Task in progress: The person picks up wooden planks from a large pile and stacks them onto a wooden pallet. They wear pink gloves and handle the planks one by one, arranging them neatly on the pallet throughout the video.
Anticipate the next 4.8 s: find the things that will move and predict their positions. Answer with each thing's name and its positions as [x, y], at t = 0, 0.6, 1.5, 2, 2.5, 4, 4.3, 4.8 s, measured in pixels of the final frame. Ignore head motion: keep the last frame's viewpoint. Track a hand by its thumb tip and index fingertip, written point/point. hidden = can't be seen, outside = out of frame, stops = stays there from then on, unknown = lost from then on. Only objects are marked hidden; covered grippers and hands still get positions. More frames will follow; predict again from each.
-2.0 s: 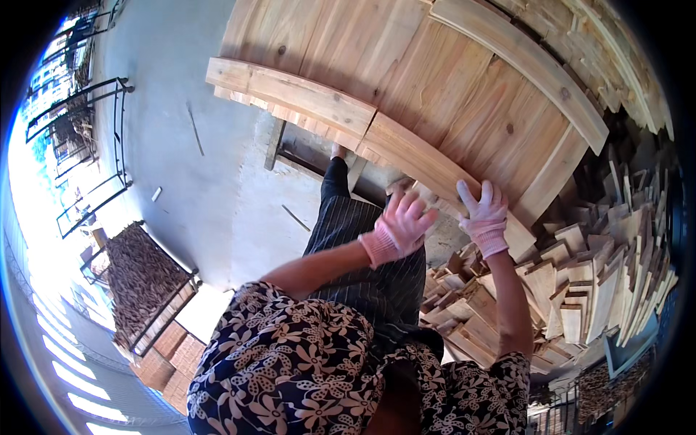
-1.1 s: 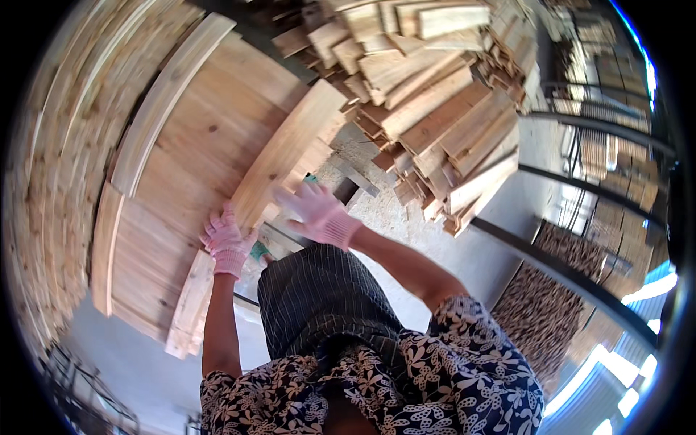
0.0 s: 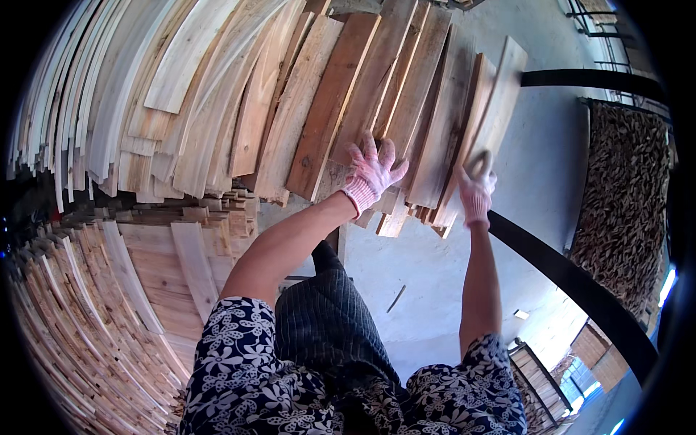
bunch of three wooden planks: [375, 92] [367, 72] [346, 71] [325, 139] [293, 245] [209, 378] [209, 380] [220, 390]
left hand: [381, 178]/[403, 162] [338, 140]/[345, 120] [320, 114]/[291, 106] [306, 197]/[298, 183] [309, 284]/[299, 250] [227, 374]/[221, 381] [225, 378]/[221, 381] [221, 383]/[226, 379]
right hand: [454, 170]/[489, 153] [453, 159]/[484, 149] [333, 87]/[379, 78] [358, 163]/[356, 149] [333, 227]/[330, 213] [211, 339]/[184, 322] [202, 342]/[179, 327] [217, 366]/[199, 353]

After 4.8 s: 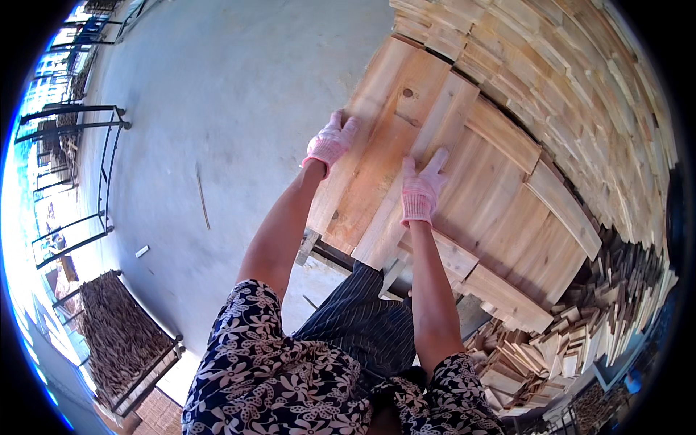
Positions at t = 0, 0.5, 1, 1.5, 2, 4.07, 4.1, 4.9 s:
bunch of three wooden planks: [383, 154] [392, 145] [397, 151] stops
bunch of pale wooden planks: hidden hidden [493, 386] [493, 390] [493, 389] [538, 266] [535, 265] [496, 209]
left hand: [356, 119]/[339, 113] [347, 112]/[340, 90] [468, 364]/[480, 359] [480, 364]/[465, 352] [468, 370]/[459, 364] [483, 321]/[483, 300] [481, 316]/[479, 295] [444, 266]/[428, 247]
right hand: [406, 160]/[446, 152] [425, 184]/[449, 168] [445, 396]/[445, 394] [470, 394]/[463, 402] [479, 384]/[474, 395] [537, 291]/[542, 278] [532, 287]/[542, 276] [522, 275]/[548, 270]

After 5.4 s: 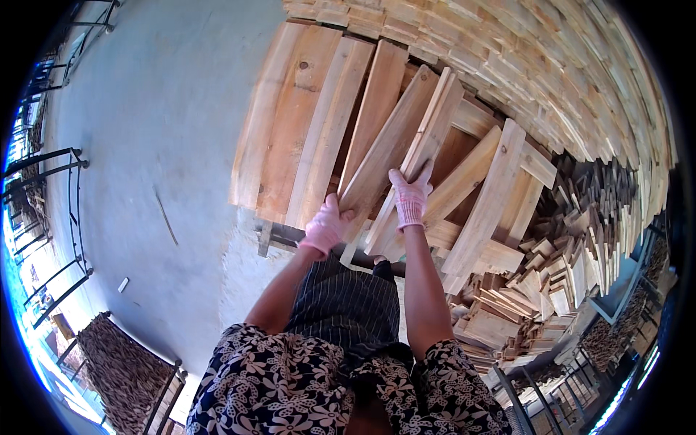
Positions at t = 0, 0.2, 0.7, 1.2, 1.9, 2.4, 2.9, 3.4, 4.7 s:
bunch of pale wooden planks: [397, 147] [399, 153] [412, 142] [386, 142] [382, 137] stops
yellowish knotted plank: [462, 179] [462, 179] [462, 179] [462, 179] [460, 190] [470, 209] [494, 196] [424, 155] [418, 157]
narrow pale wooden plank: [487, 207] [487, 207] [487, 207] [487, 207] [487, 207] [487, 207] [497, 217] [450, 182] [450, 182]
left hand: [353, 218]/[332, 201] [351, 233]/[336, 205] [397, 170]/[399, 140] [355, 148]/[338, 120] [238, 136]/[231, 135] [237, 143]/[230, 136] [241, 135]/[234, 131] [245, 135]/[234, 128] [417, 245]/[435, 233]
right hand: [393, 174]/[433, 163] [404, 183]/[442, 170] [410, 186]/[450, 175] [418, 160]/[448, 151] [436, 186]/[467, 176] [481, 209]/[491, 192] [475, 198]/[510, 189] [401, 158]/[431, 146] [443, 294]/[451, 291]

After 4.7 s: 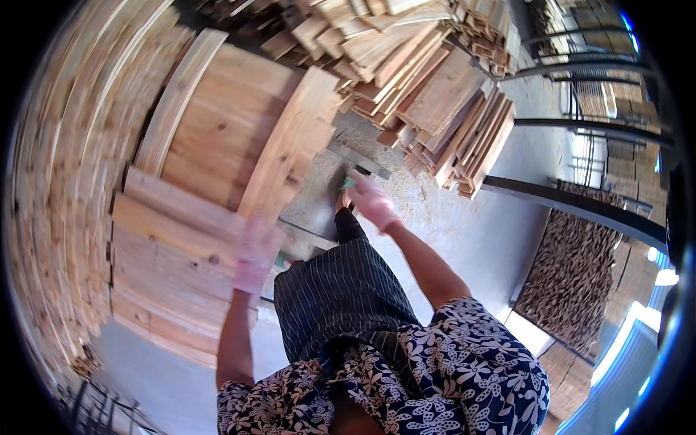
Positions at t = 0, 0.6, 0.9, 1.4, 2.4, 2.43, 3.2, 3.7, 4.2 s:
bunch of reddish wooden planks: [478, 136] [501, 119] [504, 116] [506, 115] [495, 116] [494, 116] [437, 128] [215, 161] [214, 162]
pale wooden plank: hidden hidden hidden [494, 147] [490, 164] [494, 159] [462, 91] [241, 101] [244, 105]
left hand: [277, 233]/[266, 211] [466, 172]/[456, 157] [476, 173]/[456, 152] [475, 168]/[454, 150] [451, 149]/[428, 152] [451, 150]/[427, 155] [424, 218]/[389, 200] [298, 195]/[266, 210] [261, 160]/[236, 182]
right hand: [356, 186]/[360, 168] [485, 153]/[483, 164] [486, 153]/[479, 163] [483, 158]/[473, 164] [472, 175]/[470, 179] [475, 173]/[470, 175] [447, 146]/[410, 141] [260, 123]/[263, 78] [251, 120]/[245, 77]

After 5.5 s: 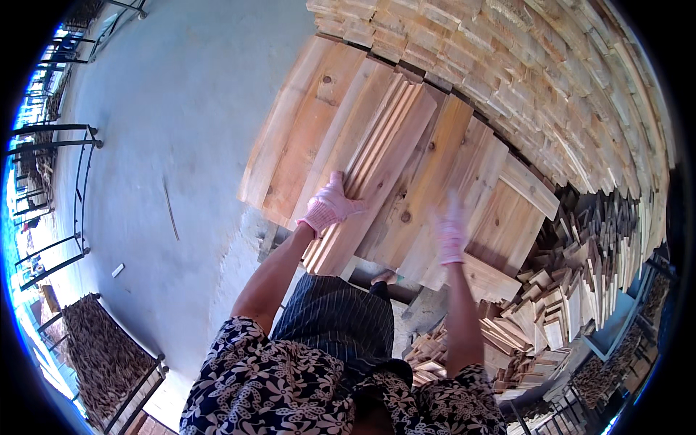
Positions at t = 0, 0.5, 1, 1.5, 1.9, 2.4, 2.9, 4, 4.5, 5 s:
bunch of reddish wooden planks: [370, 174] [383, 206] [298, 254] [327, 242] [326, 241] [315, 238] [307, 201] [343, 186] stops
reddish wooden plank: hidden [391, 212] [385, 158] [382, 95] [368, 69] [363, 70] [392, 74] stops
left hand: [367, 207]/[342, 180] [404, 174]/[380, 165] [294, 240]/[278, 233] [321, 231]/[309, 230] [328, 237]/[319, 233] [321, 230]/[316, 229] [320, 219]/[314, 211] [418, 296]/[433, 279] [425, 371]/[431, 353] [415, 373]/[423, 349]
right hand: [423, 213]/[445, 193] [383, 218]/[401, 193] [417, 198]/[414, 155] [428, 150]/[420, 103] [413, 107]/[401, 68] [413, 104]/[401, 70] [363, 266]/[355, 218] [413, 339]/[418, 339] [403, 379]/[388, 370] [408, 376]/[401, 364]

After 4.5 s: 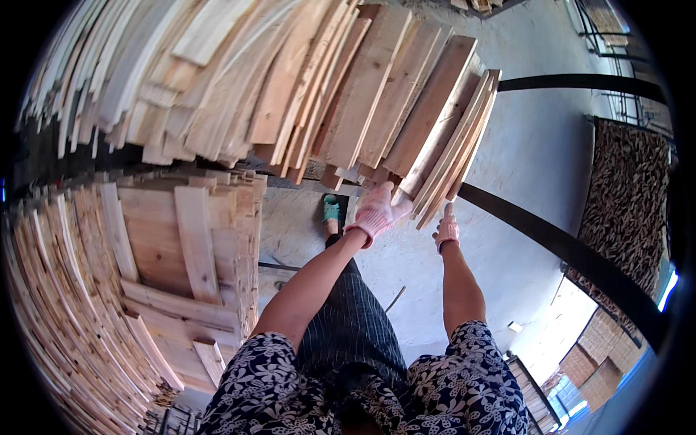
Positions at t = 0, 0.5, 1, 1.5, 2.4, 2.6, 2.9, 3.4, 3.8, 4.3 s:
bunch of mixed wooden planks: [440, 130] [452, 129] [445, 133] [439, 125] [316, 276] [216, 341] [181, 402] [179, 380] [180, 382] [182, 371]
left hand: [411, 210]/[387, 190] [425, 208]/[390, 190] [408, 188]/[382, 159] [401, 158]/[377, 136] [333, 330]/[313, 276] [279, 373]/[234, 343] [236, 401]/[205, 391] [236, 368]/[219, 371] [225, 367]/[212, 376] [227, 365]/[211, 377]
right hand: [451, 200]/[446, 207] [444, 196]/[431, 196] [436, 184]/[410, 184] [437, 166]/[420, 161] [387, 231]/[353, 217] [273, 281]/[258, 256] [181, 349]/[185, 337] [205, 365]/[191, 329] [201, 339]/[199, 313] [194, 277]/[180, 254]

